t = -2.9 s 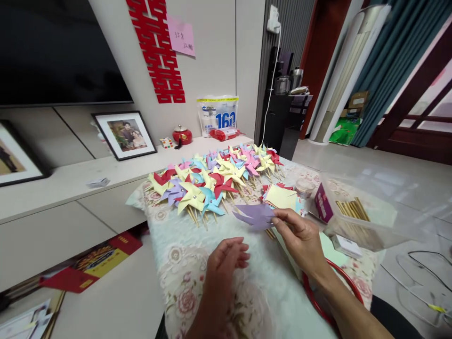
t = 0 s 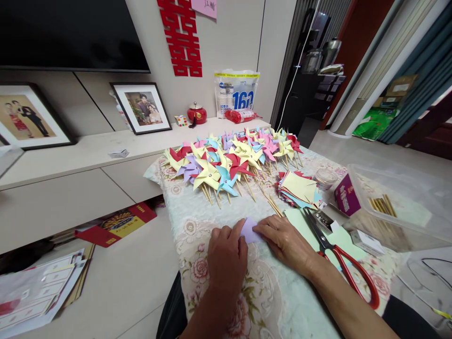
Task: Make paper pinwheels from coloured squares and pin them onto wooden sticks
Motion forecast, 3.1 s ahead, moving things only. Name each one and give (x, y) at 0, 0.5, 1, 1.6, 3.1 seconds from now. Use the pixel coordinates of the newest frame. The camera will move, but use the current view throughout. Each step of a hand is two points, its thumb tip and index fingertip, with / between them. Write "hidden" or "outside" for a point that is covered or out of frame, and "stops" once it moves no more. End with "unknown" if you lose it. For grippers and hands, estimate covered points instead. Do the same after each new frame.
left hand: (239, 236)/(243, 220) (237, 238)/(242, 224) (252, 249)/(253, 236) (253, 260)/(252, 240) (265, 244)/(263, 241)
right hand: (265, 233)/(252, 233) (267, 239)/(248, 238) (265, 240)/(248, 237) (267, 249)/(255, 242) (266, 236)/(260, 219)

